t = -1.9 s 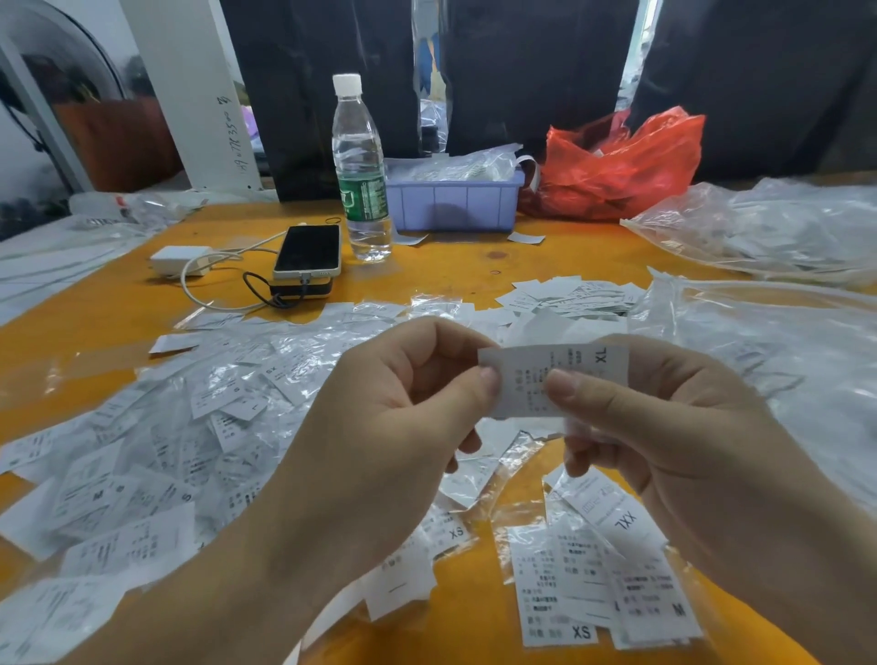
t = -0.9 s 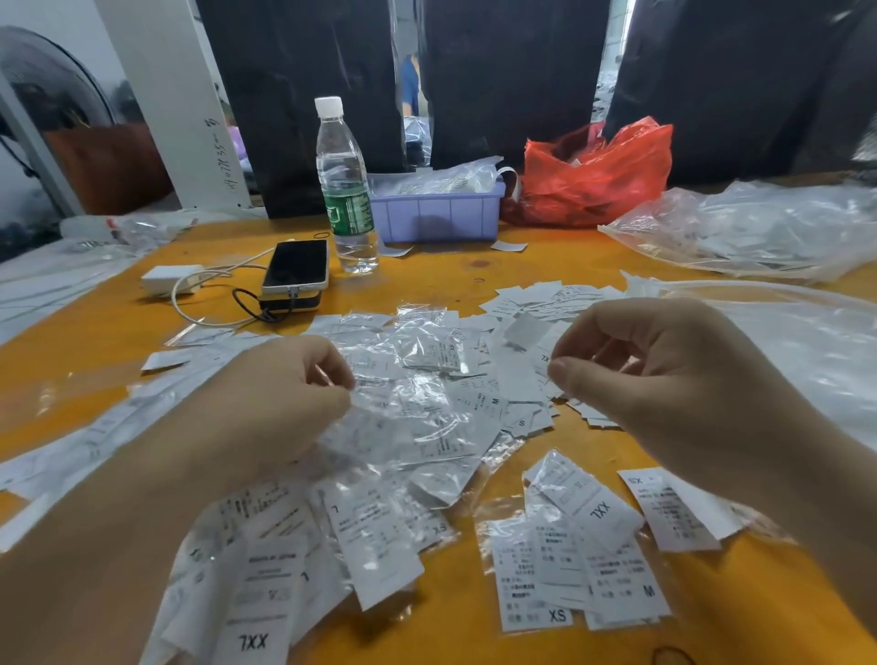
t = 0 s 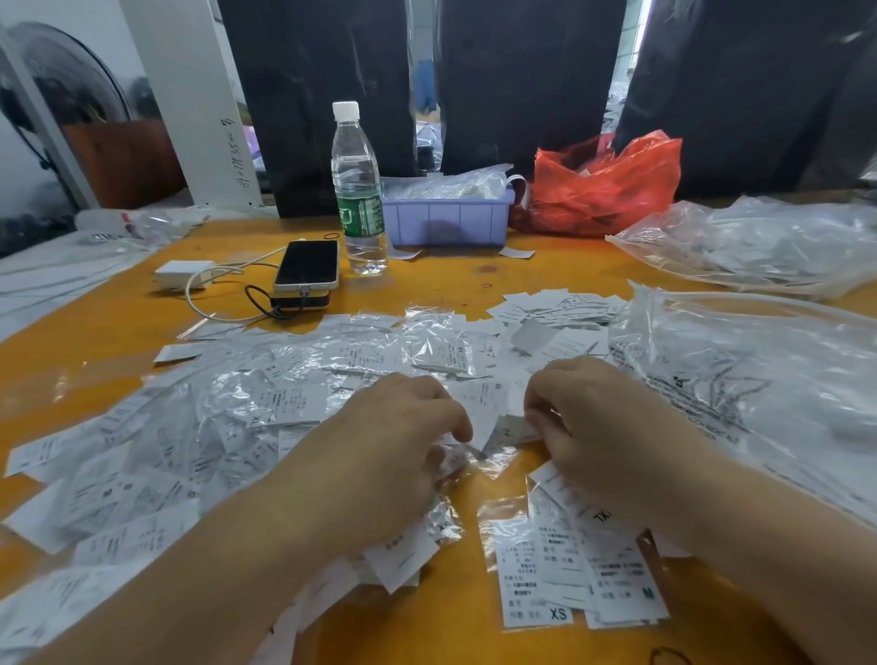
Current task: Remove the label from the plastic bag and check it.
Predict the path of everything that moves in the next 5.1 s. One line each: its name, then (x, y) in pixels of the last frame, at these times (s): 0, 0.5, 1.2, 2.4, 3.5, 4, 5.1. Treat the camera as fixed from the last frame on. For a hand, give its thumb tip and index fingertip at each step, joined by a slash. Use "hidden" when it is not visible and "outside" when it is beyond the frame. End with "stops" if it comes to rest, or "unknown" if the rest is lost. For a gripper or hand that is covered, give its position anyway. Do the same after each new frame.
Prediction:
white size S label: hidden (487, 379) (444, 366) (728, 447) (697, 469) (517, 348) (473, 359)
white printed label: (518, 429) (539, 408) (535, 415) hidden hidden hidden hidden
small transparent plastic bag: hidden hidden hidden hidden (798, 359) (588, 322) (531, 370)
left hand: (453, 437)/(486, 426) (485, 417)/(492, 386) (460, 372)/(468, 390) (731, 454)/(685, 473) (688, 466)/(651, 494) (514, 347)/(542, 354) (479, 343)/(503, 339)
right hand: (530, 396)/(530, 417) (540, 352)/(551, 387) (535, 355)/(539, 364) (864, 437)/(812, 424) (822, 392)/(802, 389) (595, 313)/(558, 317) (531, 403)/(512, 318)

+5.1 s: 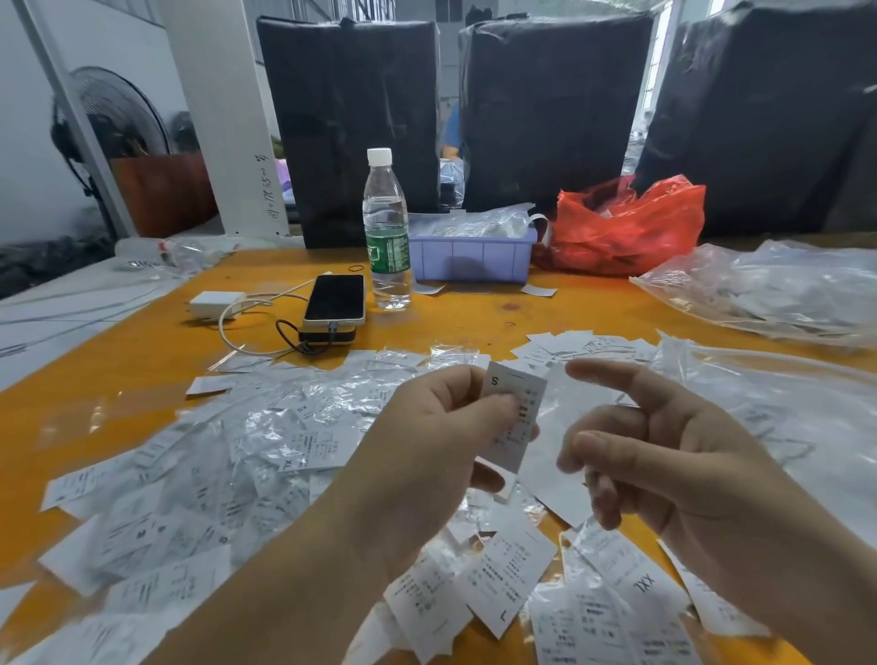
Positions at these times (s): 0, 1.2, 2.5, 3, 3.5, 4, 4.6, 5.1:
white size S label: (510, 415) (527, 425) (532, 421) (531, 422) (543, 432) (521, 410) (542, 435) (555, 467)
small transparent plastic bag: (575, 436) (584, 415) (602, 413) (595, 417) (596, 418) (590, 416) (590, 429) (579, 436)
left hand: (516, 398)/(541, 396) (561, 385)/(563, 447) (553, 446)/(554, 363) (551, 445)/(555, 368) (542, 442)/(558, 375) (515, 418)/(524, 345) (547, 446)/(555, 364) (573, 466)/(591, 370)
right hand: (581, 478)/(551, 376) (589, 443)/(633, 446) (626, 412)/(643, 429) (614, 438)/(615, 435) (607, 435)/(608, 439) (622, 421)/(612, 427) (588, 437)/(606, 444) (601, 467)/(591, 449)

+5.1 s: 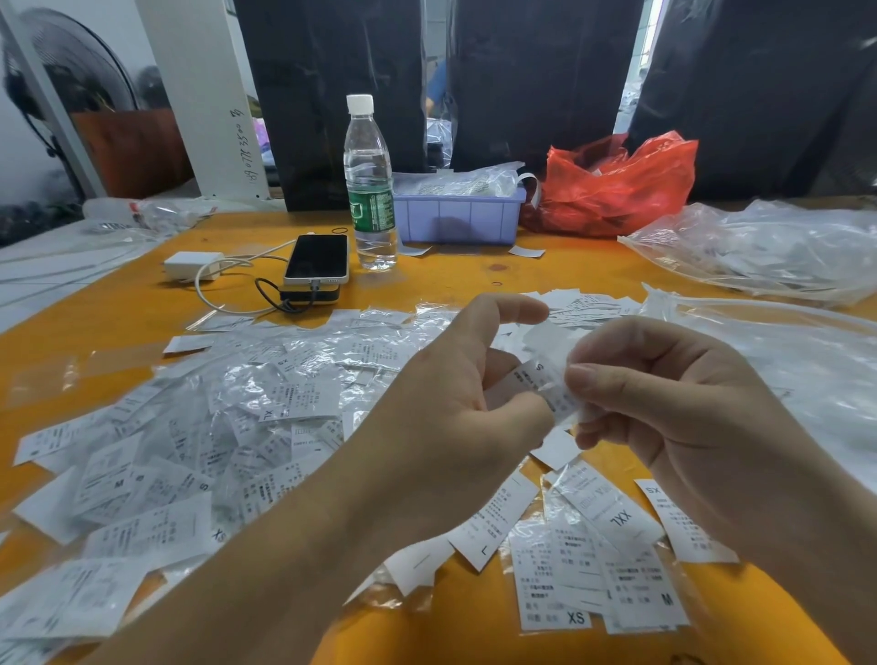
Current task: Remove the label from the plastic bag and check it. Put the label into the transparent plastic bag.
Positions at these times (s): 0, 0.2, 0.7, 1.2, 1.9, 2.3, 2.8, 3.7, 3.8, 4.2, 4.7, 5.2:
white size S label: (534, 395) (533, 396) (543, 390) (552, 360) (580, 391) (533, 375) (519, 515) stops
small transparent plastic bag: (559, 367) (553, 373) (548, 374) (552, 356) (575, 387) (531, 372) (517, 508) stops
white size M label: hidden hidden hidden hidden hidden hidden hidden (515, 397) (501, 407) (563, 440) (741, 468) (808, 464)
left hand: (553, 401)/(574, 307) (521, 370)/(541, 318) (541, 358)/(545, 329) (515, 367)/(517, 339) (542, 359)/(526, 319) (503, 357)/(503, 370) (426, 386)/(455, 399) (476, 316)/(499, 381) (529, 366)/(522, 401) (563, 436)/(561, 421) (776, 446)/(762, 477) (821, 453)/(819, 488)
right hand: (581, 399)/(571, 384) (581, 399)/(576, 378) (587, 383)/(568, 350) (591, 373)/(584, 340) (540, 407)/(555, 339) (569, 363)/(578, 340) (545, 417)/(554, 417) (532, 397)/(541, 404) (537, 398)/(530, 397) (605, 419)/(575, 409) outside/(841, 448) outside/(828, 438)

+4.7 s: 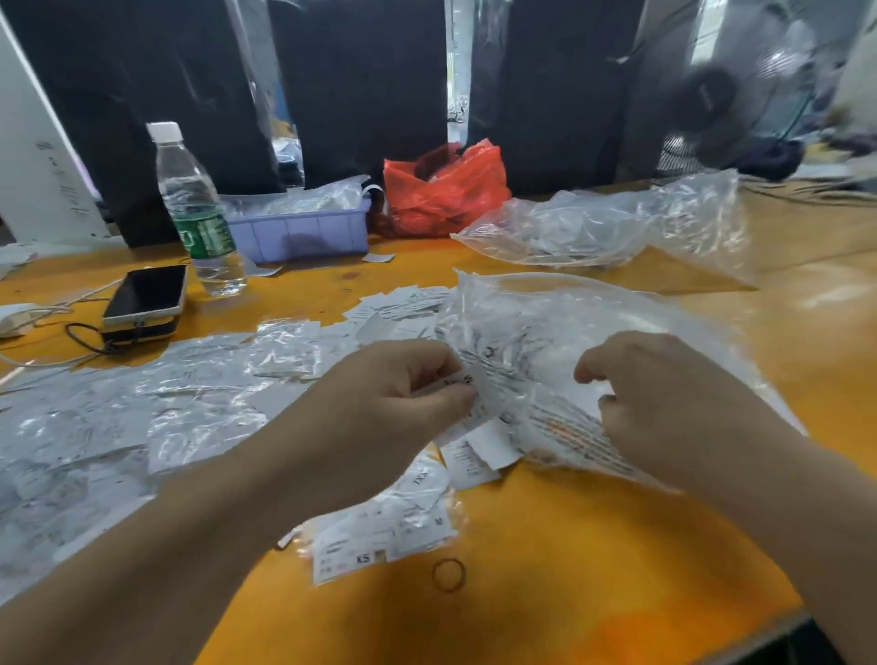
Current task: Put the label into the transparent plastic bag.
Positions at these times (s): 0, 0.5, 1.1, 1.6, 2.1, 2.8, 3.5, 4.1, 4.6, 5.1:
white size M label: (459, 403) (514, 390) hidden hidden hidden (282, 395) (288, 377) (312, 394) (317, 407) (311, 407)
small transparent plastic bag: hidden (599, 384) (342, 285) (294, 356) (308, 366) (311, 369) (344, 323) (347, 316) (350, 321) (348, 341)
left hand: (479, 381)/(473, 407) (523, 380)/(519, 406) (314, 362)/(324, 334) (293, 355)/(326, 371) (310, 370)/(303, 400) (293, 359)/(307, 365) (305, 387)/(297, 321) (314, 389)/(339, 394) (315, 392)/(344, 404) (309, 383)/(331, 415)
right hand: (609, 392)/(572, 375) (598, 378)/(564, 370) (343, 284)/(372, 330) (306, 341)/(342, 392) (311, 374)/(309, 380) (295, 371)/(331, 375) (343, 324)/(358, 290) (351, 328)/(361, 271) (354, 334)/(356, 275) (357, 361)/(323, 307)

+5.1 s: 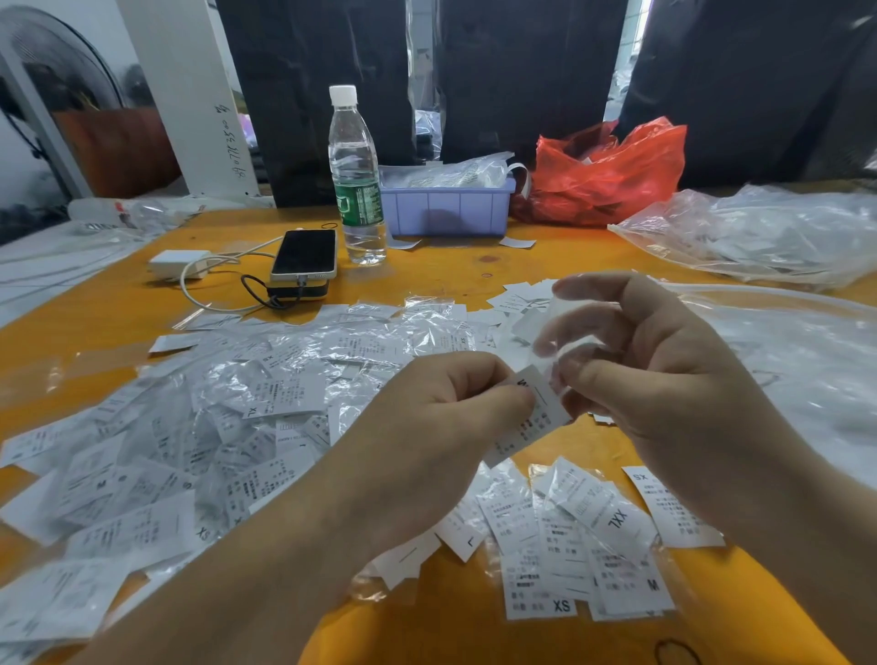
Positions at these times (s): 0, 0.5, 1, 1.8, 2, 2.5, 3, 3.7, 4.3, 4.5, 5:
white size M label: (523, 415) (515, 425) (503, 400) (492, 404) (484, 393) (464, 365) (488, 362) (492, 375) (508, 405) (492, 400) (507, 369)
small transparent plastic bag: (562, 343) (545, 354) (557, 337) (542, 349) (531, 372) (518, 371) (566, 367) (579, 376) (559, 405) (553, 406) (530, 379)
left hand: (533, 389)/(538, 426) (520, 406)/(515, 437) (512, 381)/(519, 405) (515, 367)/(521, 392) (509, 392)/(517, 416) (482, 353)/(496, 331) (512, 366)/(502, 327) (500, 374)/(512, 372) (525, 376)/(523, 401) (527, 381)/(513, 379) (480, 368)/(493, 396)
right hand: (562, 367)/(544, 299) (553, 380)/(538, 302) (539, 387)/(544, 295) (552, 383)/(525, 326) (548, 393)/(506, 354) (556, 383)/(522, 340) (552, 369)/(528, 345) (551, 389)/(523, 361) (508, 411)/(514, 400) (527, 410)/(512, 408) (537, 397)/(525, 369)

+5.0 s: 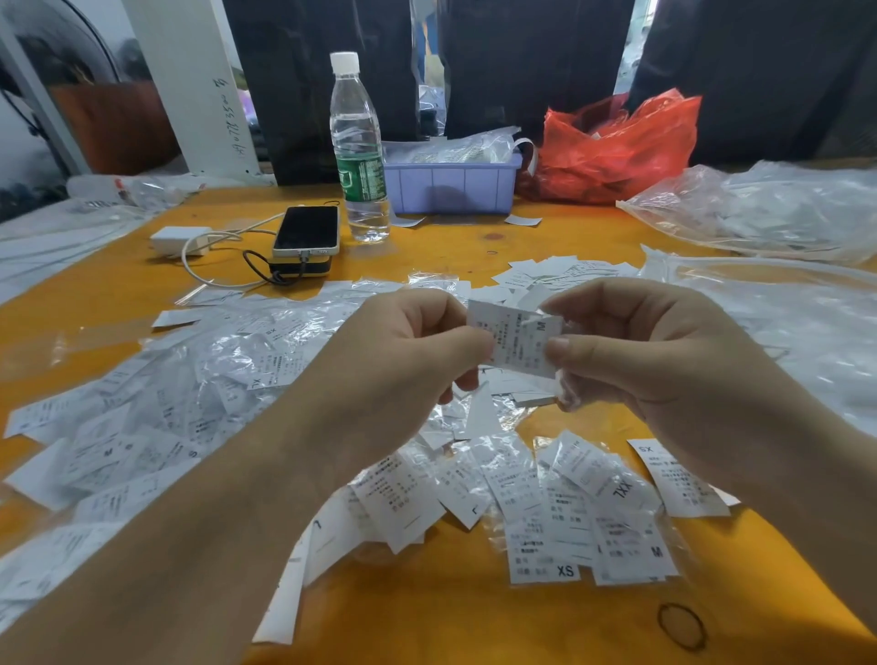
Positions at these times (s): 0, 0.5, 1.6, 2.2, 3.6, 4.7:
white size M label: (514, 339) (505, 355) (567, 395) (548, 392) (552, 473) (552, 473)
small transparent plastic bag: (537, 348) (512, 361) (561, 390) (544, 388) (549, 469) (549, 469)
left hand: (486, 338)/(499, 364) (474, 327)/(490, 367) (562, 350)/(544, 379) (517, 347)/(525, 373) (506, 396)/(513, 389) (459, 351)/(483, 334)
right hand: (544, 365)/(532, 337) (529, 380)/(518, 329) (533, 356)/(531, 312) (528, 379)/(518, 331) (540, 392)/(535, 373) (547, 360)/(526, 337)

